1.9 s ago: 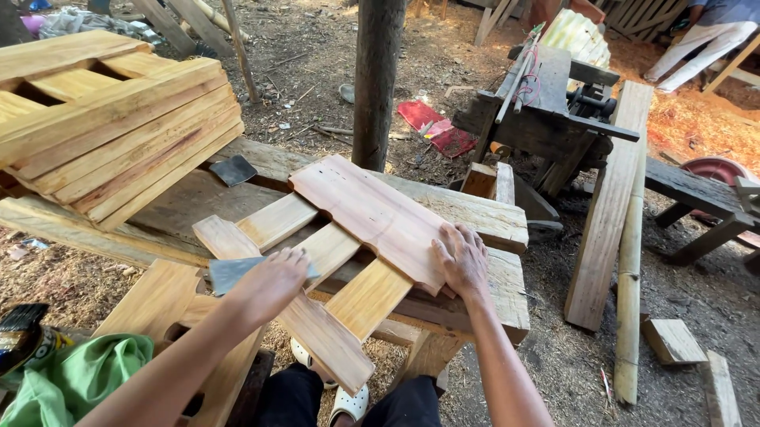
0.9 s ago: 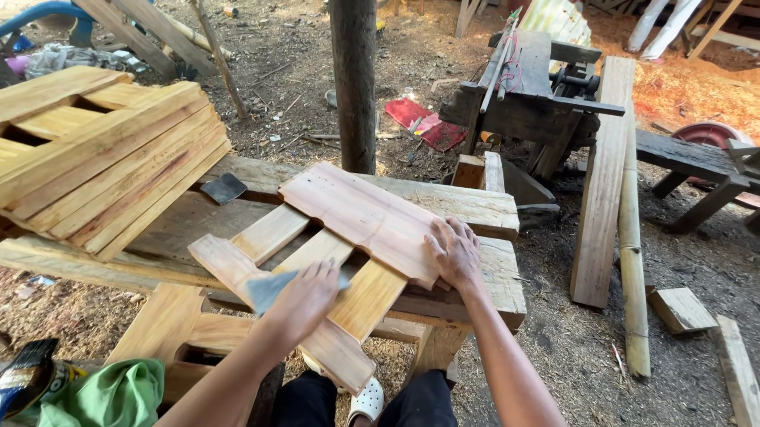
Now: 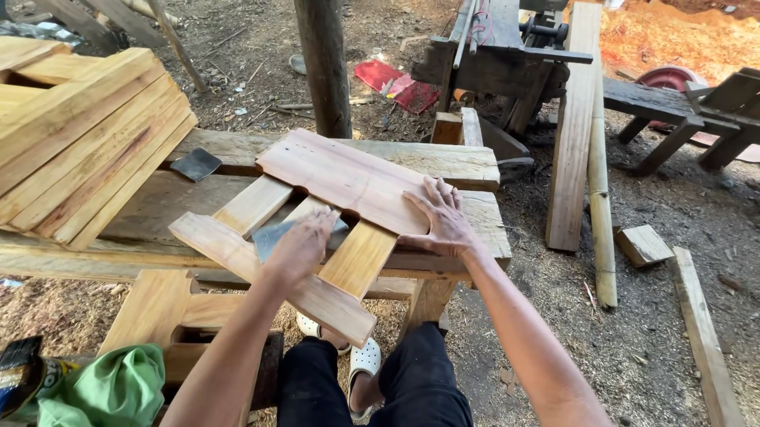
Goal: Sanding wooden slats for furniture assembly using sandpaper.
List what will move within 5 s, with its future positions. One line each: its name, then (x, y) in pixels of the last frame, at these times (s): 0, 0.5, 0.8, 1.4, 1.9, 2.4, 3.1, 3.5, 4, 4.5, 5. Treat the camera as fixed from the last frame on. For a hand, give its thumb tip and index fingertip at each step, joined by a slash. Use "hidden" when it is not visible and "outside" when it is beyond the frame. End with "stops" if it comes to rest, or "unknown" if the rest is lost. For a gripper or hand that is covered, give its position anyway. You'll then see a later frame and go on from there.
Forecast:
grey folded sandpaper sheet: (285, 237) (291, 280) (319, 242) (325, 240) (337, 238) (332, 239) (308, 261) (309, 241) (304, 238) (331, 238) (335, 239)
left hand: (311, 234)/(330, 214) (338, 280)/(340, 251) (351, 239)/(364, 215) (355, 250)/(375, 231) (366, 249)/(388, 233) (368, 247)/(381, 234) (343, 264)/(366, 245) (341, 240)/(358, 223) (339, 238)/(353, 219) (349, 232)/(342, 244) (328, 250)/(328, 259)
right hand: (401, 244)/(406, 193) (386, 234)/(400, 186) (405, 201)/(399, 183) (401, 207)/(399, 185) stops

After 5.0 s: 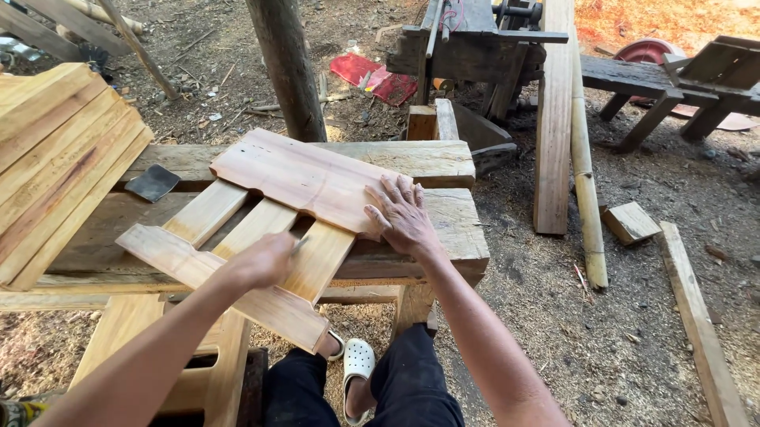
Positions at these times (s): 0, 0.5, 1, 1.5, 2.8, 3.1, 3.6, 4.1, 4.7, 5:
grey folded sandpaper sheet: (294, 248) (229, 302) (263, 284) (274, 260) (296, 264) (290, 282) (290, 250) (297, 251) (286, 231) (291, 235)
left hand: (288, 261)/(288, 270) (288, 288)/(288, 267) (304, 274)/(308, 242) (327, 245)/(318, 222) (347, 255)/(340, 234) (326, 280)/(335, 241) (325, 256)/(346, 237) (327, 258)/(350, 238) (319, 243)/(346, 235) (314, 249)/(340, 248)

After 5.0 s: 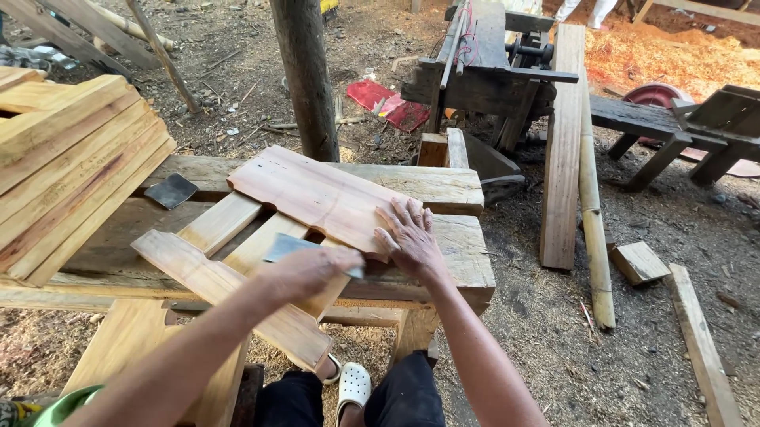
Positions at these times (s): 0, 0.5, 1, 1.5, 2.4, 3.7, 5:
grey folded sandpaper sheet: (302, 251) (299, 245) (268, 279) (235, 298) (283, 276) (255, 274) (265, 272)
wooden three-slat panel with wide pinkish board: (292, 223) (289, 221) (287, 222) (286, 220) (281, 222) (255, 227) (255, 227)
left hand: (323, 267)/(348, 267) (325, 264)/(354, 262) (299, 289)/(325, 262) (277, 302)/(300, 277) (323, 291)/(341, 272) (316, 279)/(302, 289) (321, 280)/(318, 288)

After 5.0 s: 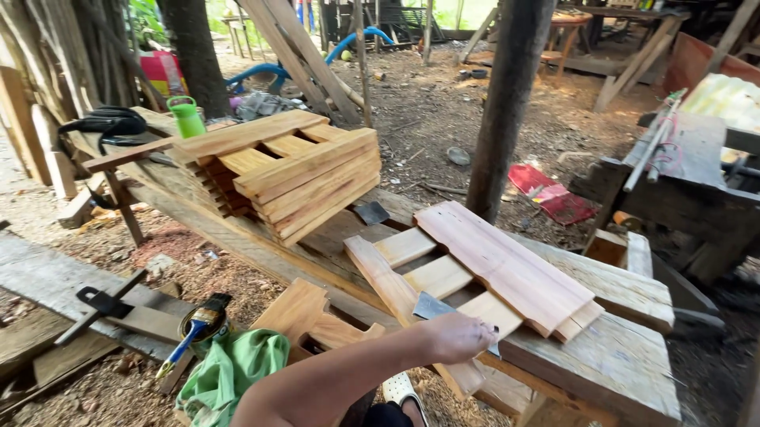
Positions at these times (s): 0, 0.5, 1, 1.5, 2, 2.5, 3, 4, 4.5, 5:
grey folded sandpaper sheet: (437, 311) (429, 311) (447, 303) (451, 298) (451, 286) (436, 286) (351, 339) (324, 363) (331, 375) (345, 336)
wooden three-slat panel with wide pinkish board: (461, 270) (461, 270) (461, 270) (461, 270) (469, 267) (466, 265) (464, 270) (429, 303) (442, 310) (504, 345)
left hand: (488, 337)/(478, 344) (481, 340)/(459, 349) (490, 341)/(483, 342) (490, 324)/(503, 320) (482, 306)/(499, 304) (473, 311)/(468, 309) (392, 354)/(415, 331) (335, 371)/(327, 347) (341, 385)/(330, 358) (345, 344)/(338, 322)

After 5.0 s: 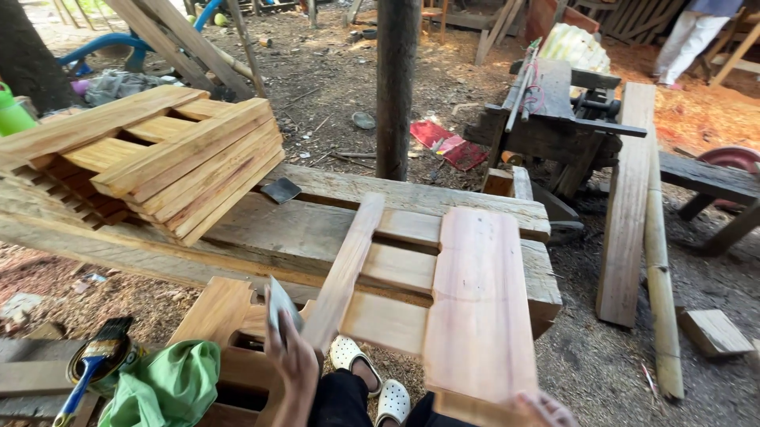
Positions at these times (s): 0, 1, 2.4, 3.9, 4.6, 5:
grey folded sandpaper sheet: (281, 308) (289, 287) (368, 238) (388, 230) (412, 228) (395, 232)
wooden three-slat panel with wide pinkish board: (430, 282) (448, 261) (406, 262) (399, 270) stops
left hand: (282, 315)/(271, 298) (296, 293)/(285, 272) (397, 239)/(408, 224) (422, 232)/(425, 224) (414, 234)/(438, 222) (420, 234)/(422, 219)

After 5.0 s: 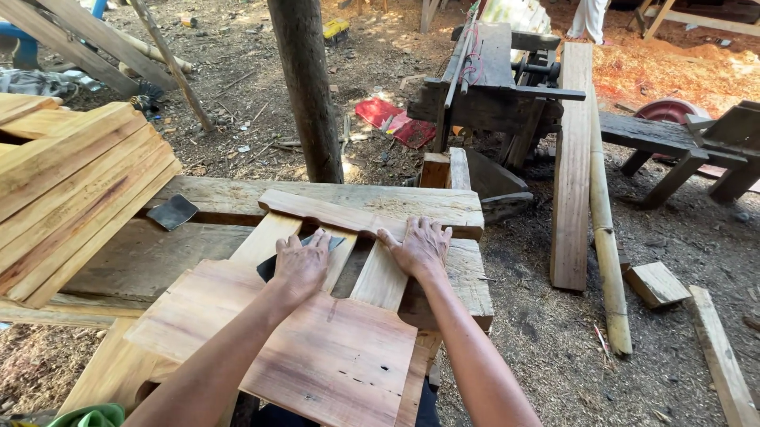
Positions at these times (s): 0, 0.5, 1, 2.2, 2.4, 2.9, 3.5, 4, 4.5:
grey folded sandpaper sheet: (291, 257) (293, 252) (287, 255) (305, 254) (300, 263) (306, 259) (313, 269) (325, 260) (311, 263)
left hand: (320, 257)/(325, 236) (328, 246)/(321, 233) (324, 245)/(319, 237) (333, 255)/(327, 247) (338, 255)/(329, 249) (342, 254)/(335, 249) (349, 257)/(347, 251) (359, 251)/(353, 245) (351, 258)/(349, 253)

